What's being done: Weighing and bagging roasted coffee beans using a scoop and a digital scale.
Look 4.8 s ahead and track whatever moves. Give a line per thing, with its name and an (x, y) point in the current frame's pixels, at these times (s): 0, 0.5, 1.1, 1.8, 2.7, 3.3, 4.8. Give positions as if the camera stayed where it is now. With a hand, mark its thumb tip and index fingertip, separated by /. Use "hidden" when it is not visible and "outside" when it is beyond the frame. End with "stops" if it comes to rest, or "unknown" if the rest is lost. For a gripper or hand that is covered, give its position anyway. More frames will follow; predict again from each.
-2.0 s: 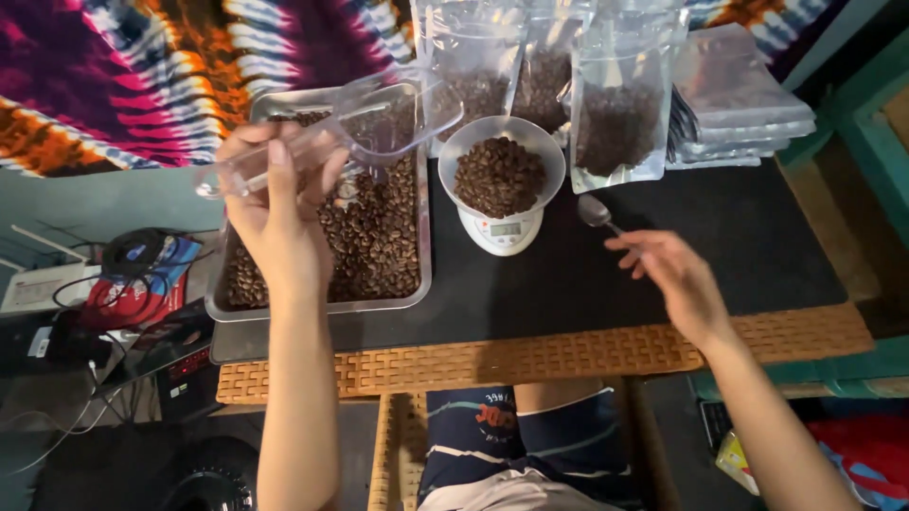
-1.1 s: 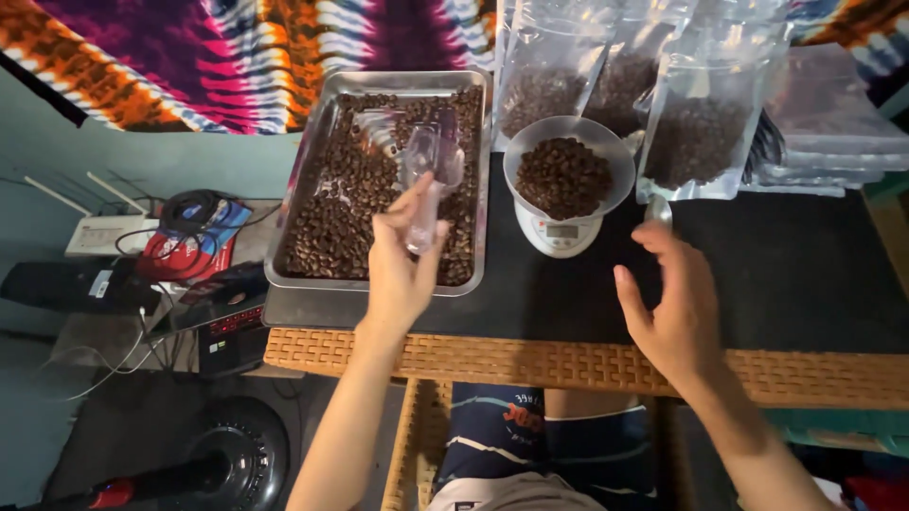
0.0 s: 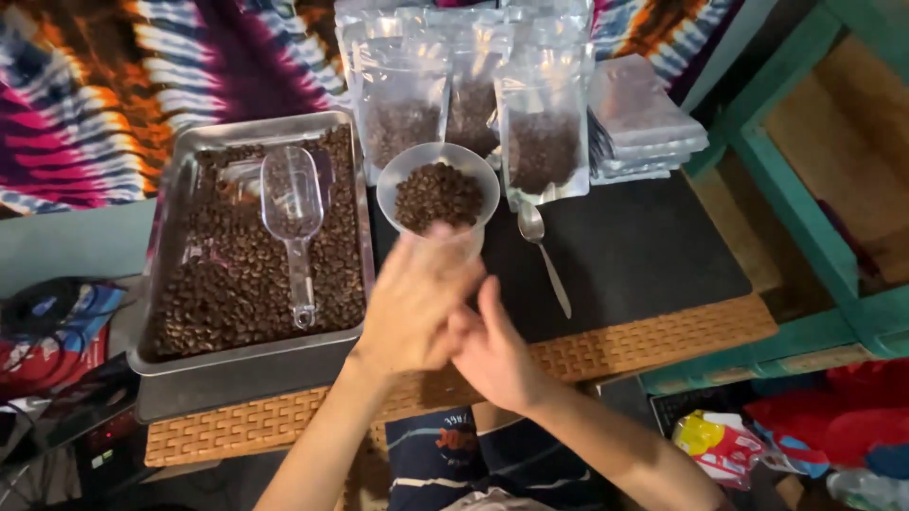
clear plastic scoop: (294, 216) (294, 216) (294, 216) (294, 216) (301, 158) (228, 186) (337, 232)
left hand: (469, 332)/(485, 258) (408, 312)/(456, 323) (456, 300)/(441, 284) (221, 260)/(218, 262) (202, 273)/(206, 259) (189, 316)/(168, 283) (260, 325)/(252, 337)
right hand: (493, 289)/(413, 270) (435, 292)/(437, 227) (475, 307)/(440, 318) (274, 307)/(273, 309) (259, 134)/(270, 127) (175, 206)/(165, 178) (290, 147)/(302, 171)

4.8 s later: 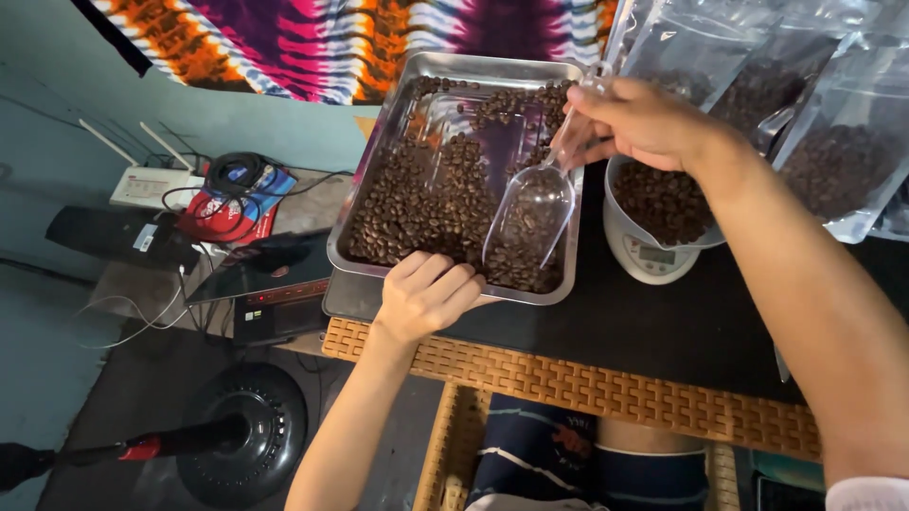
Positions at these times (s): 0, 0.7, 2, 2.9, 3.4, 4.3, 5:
clear plastic scoop: (543, 196) (514, 180) (866, 172) (819, 184) (800, 152) (883, 178) (885, 204)
left hand: (492, 276)/(473, 284) (506, 301)/(464, 283) (666, 158)/(642, 77) (635, 179)/(637, 132) (626, 170)/(632, 133) (629, 171)/(635, 138) (638, 173)/(638, 139)
right hand: (569, 97)/(564, 125) (564, 78)/(549, 124) outside/(893, 117) (871, 173)/(833, 143) (847, 133)/(817, 111) outside outside/(894, 167)

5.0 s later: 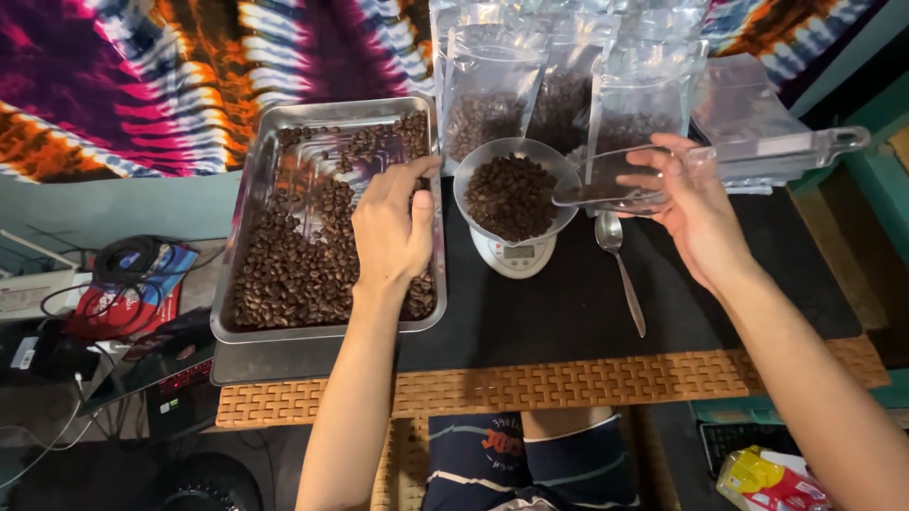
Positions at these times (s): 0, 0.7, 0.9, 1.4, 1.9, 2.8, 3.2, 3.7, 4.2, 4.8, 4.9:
clear plastic scoop: (668, 170) (613, 141) (604, 105) (610, 110) (515, 152) (340, 226) stops
silver zip pouch with clear front: (741, 102) (741, 102) (741, 102) (741, 102) (741, 102) (741, 102) (741, 102) (760, 123) (824, 187) (644, 334) (616, 324)
left hand: (421, 194)/(439, 161) (420, 188)/(437, 161) (419, 194)/(437, 163) (424, 191)/(435, 161) (436, 212)/(452, 153) (334, 219)/(311, 195) (608, 168)/(602, 150) (736, 190)/(722, 192) (746, 191)/(698, 223) (670, 297)/(609, 311) (646, 308)/(617, 323)
right hand: (669, 161)/(651, 142) (597, 127)/(587, 106) (552, 129)/(569, 129) (572, 157)/(562, 119) (483, 178)/(474, 155) (574, 275)/(626, 216) (774, 223)/(841, 184) (761, 179)/(759, 154) (880, 222)/(865, 224) (771, 259)/(732, 233) (716, 313)/(690, 259)

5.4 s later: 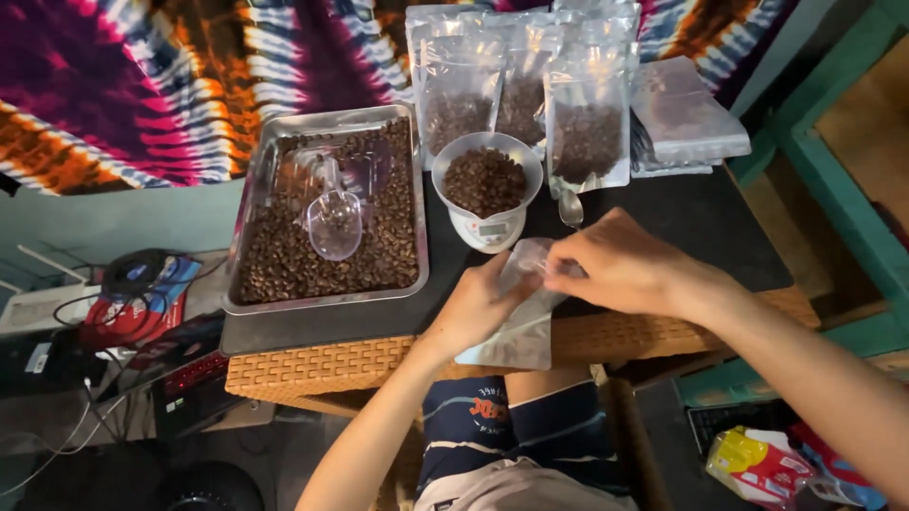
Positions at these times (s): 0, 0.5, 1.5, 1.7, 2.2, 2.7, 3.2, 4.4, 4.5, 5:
metal spoon: (572, 219) (572, 219) (594, 172) (576, 120) (542, 131) (523, 141) (526, 153) (523, 157) (527, 146) (523, 156)
silver zip pouch with clear front: (517, 309) (526, 307) (509, 305) (507, 307) (504, 298) stops
left hand: (540, 284)/(523, 283) (537, 274)/(539, 253) (507, 267)/(518, 259) (505, 261)/(519, 259) (452, 210)/(520, 235) (452, 200)/(518, 229) stops
right hand: (549, 283)/(568, 286) (520, 248)/(511, 239) (637, 194)/(600, 190) (620, 131)/(586, 143) (575, 135)/(558, 148) (557, 144)/(540, 160) (566, 146)/(548, 157) (559, 144)/(544, 164) (565, 138)/(550, 157) (563, 151)/(548, 161)

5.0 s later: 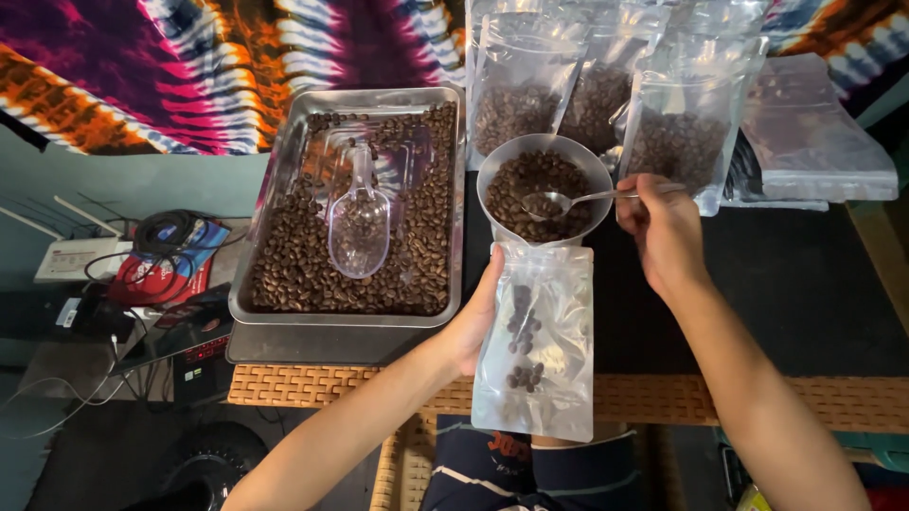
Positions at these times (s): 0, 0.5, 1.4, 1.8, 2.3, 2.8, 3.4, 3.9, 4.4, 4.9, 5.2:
metal spoon: (599, 196) (595, 223) (596, 189) (609, 188) (609, 205) (619, 175) (611, 195) (607, 221) (625, 175) (605, 193) (603, 212)
right hand: (644, 177)/(622, 186) (628, 188)/(610, 209) (627, 176)/(606, 188) (657, 169)/(635, 181) (663, 172)/(630, 195) (647, 170)/(623, 179) (656, 172)/(636, 185) (647, 184)/(618, 209) (657, 168)/(631, 182) (650, 174)/(631, 184) (643, 183)/(630, 197)

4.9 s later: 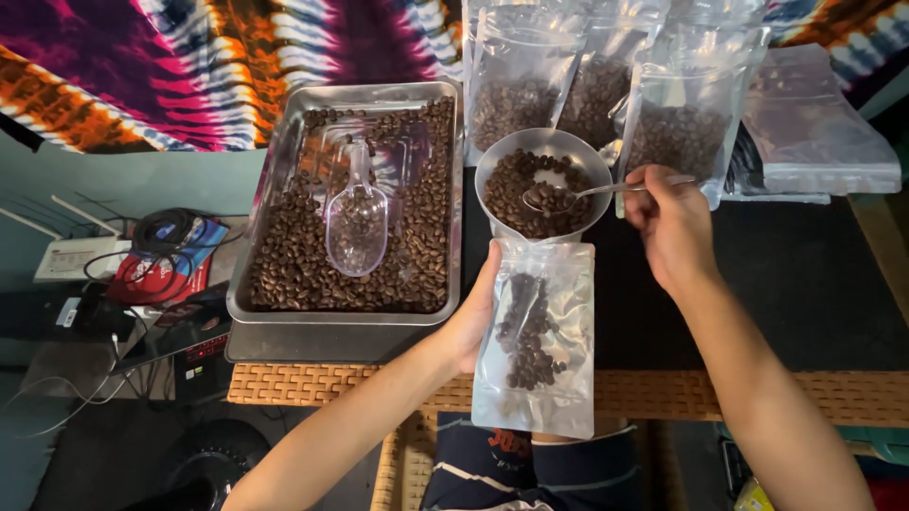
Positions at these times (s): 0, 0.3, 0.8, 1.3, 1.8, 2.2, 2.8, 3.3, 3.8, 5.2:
metal spoon: (605, 189) (603, 208) (611, 199) (595, 196) (607, 200) (599, 225) (612, 168) (602, 191) (600, 224) (609, 187)
left hand: (498, 234)/(572, 280) (498, 233)/(572, 279) (497, 230)/(573, 276) (499, 232)/(573, 280) (494, 233)/(569, 276) (493, 226)/(575, 264) (495, 236)/(568, 274) (496, 234)/(570, 278) (494, 222)/(578, 258) (499, 232)/(564, 265)
right hand: (650, 169)/(631, 179) (643, 178)/(630, 192) (649, 165)/(625, 189) (633, 174)/(613, 187) (656, 167)/(638, 179) (632, 188)/(611, 216) (637, 169)/(616, 176) (644, 173)/(628, 180) (634, 188)/(624, 206) (658, 165)/(638, 178)

